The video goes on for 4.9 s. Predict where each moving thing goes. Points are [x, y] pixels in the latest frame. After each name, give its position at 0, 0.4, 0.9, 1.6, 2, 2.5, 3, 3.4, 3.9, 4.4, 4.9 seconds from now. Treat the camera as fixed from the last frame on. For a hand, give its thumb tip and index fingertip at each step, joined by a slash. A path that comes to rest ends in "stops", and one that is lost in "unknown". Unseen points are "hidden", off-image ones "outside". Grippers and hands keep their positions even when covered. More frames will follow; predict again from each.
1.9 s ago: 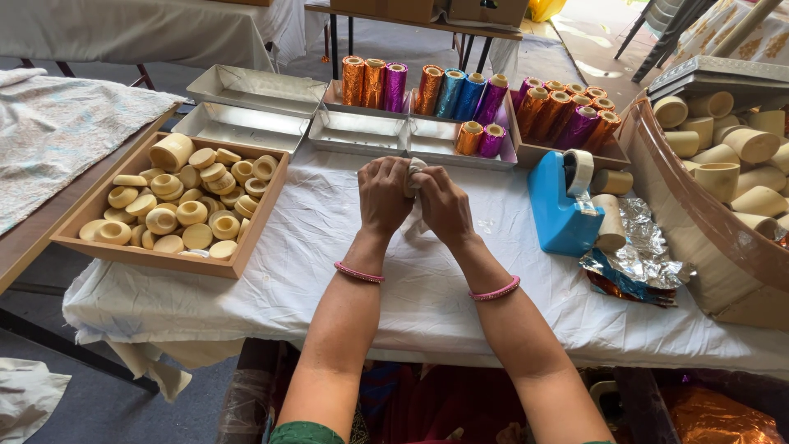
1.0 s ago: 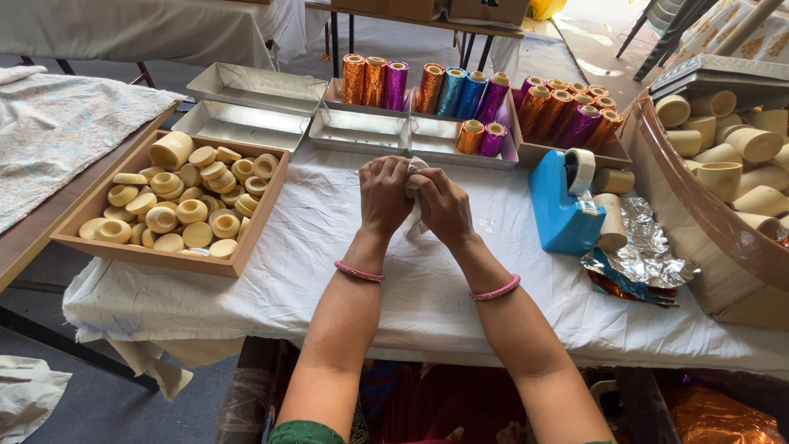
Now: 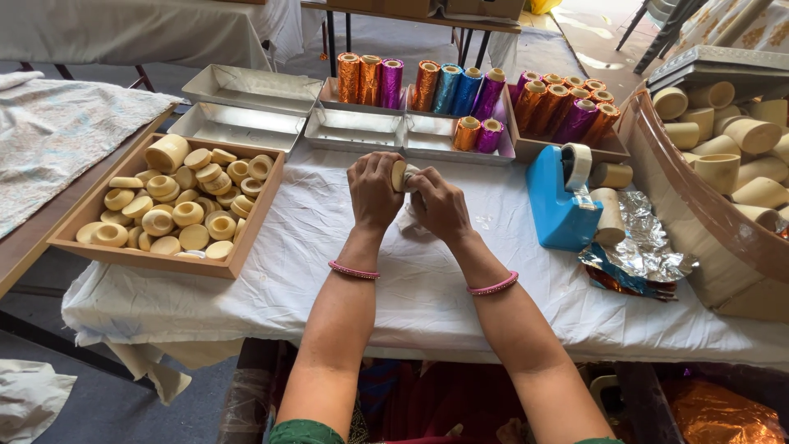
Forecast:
small white wiping cloth: [412, 201] [415, 186] [404, 189] [404, 190] [417, 185] [409, 193] [414, 187] [402, 188] [406, 184] [410, 185] [415, 187]

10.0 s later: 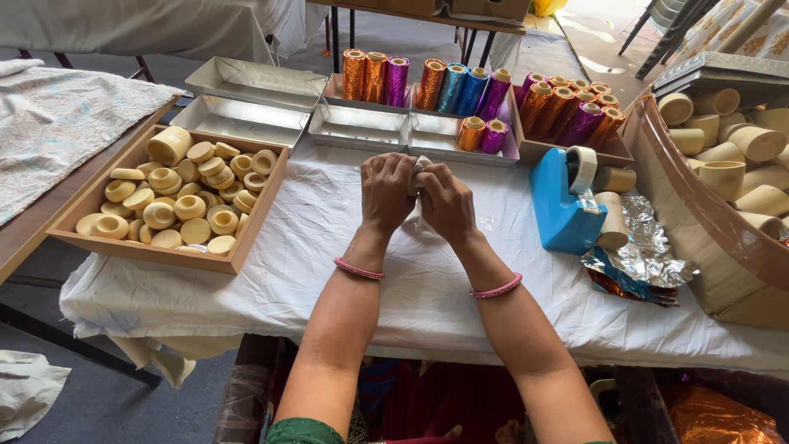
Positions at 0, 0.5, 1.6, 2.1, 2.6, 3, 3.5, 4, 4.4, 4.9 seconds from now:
small white wiping cloth: [422, 183] [414, 182] [416, 179] [416, 181] [418, 184] [413, 181] [426, 201] [419, 193] [420, 180] [403, 190]
left hand: [416, 173]/[413, 159] [413, 175]/[413, 161] [418, 185]/[412, 164] [416, 176]/[398, 167] [415, 197]/[406, 166] [416, 186]/[402, 175] [411, 199]/[409, 168] [414, 195]/[403, 168] [405, 165]/[398, 164] [394, 155]/[398, 162]
right hand: [417, 181]/[418, 183] [413, 183]/[415, 184] [418, 187]/[416, 181] [422, 183]/[419, 168] [426, 185]/[418, 174] [418, 187]/[414, 175] [421, 183]/[420, 178] [421, 186]/[418, 174] [421, 182]/[419, 167] [406, 190]/[405, 178]

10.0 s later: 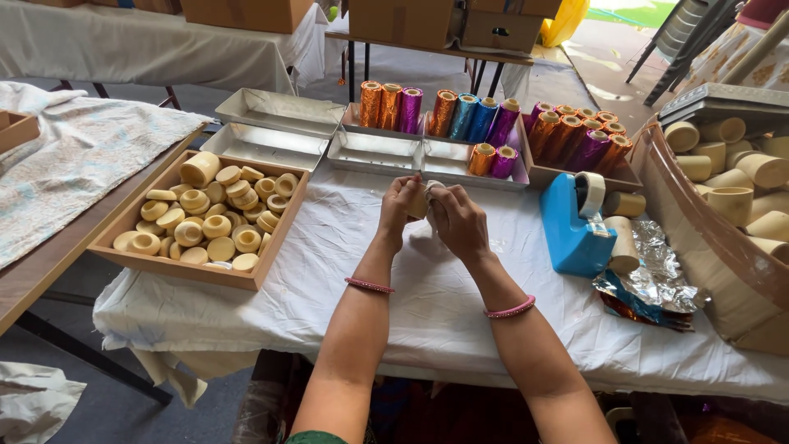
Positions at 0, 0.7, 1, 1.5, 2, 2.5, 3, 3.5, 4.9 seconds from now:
small white wiping cloth: [433, 206] [419, 203] [442, 207] [429, 221] [427, 232] [424, 230] [430, 214] [427, 235] [431, 232]
right hand: [429, 202]/[430, 196] [422, 206]/[422, 200] [447, 191]/[446, 177] [434, 204]/[428, 188] stops

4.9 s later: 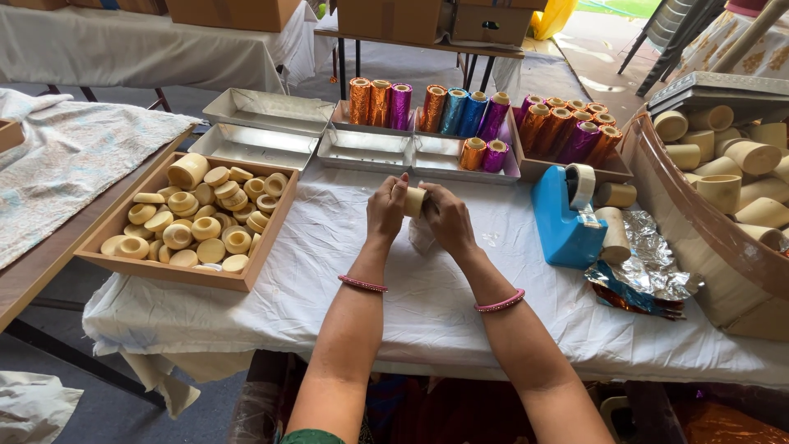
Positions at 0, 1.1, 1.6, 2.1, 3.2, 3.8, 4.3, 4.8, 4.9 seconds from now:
small white wiping cloth: [420, 231] [425, 223] [420, 192] [425, 227] [423, 202] [419, 193] [423, 184] [419, 230] [420, 208]

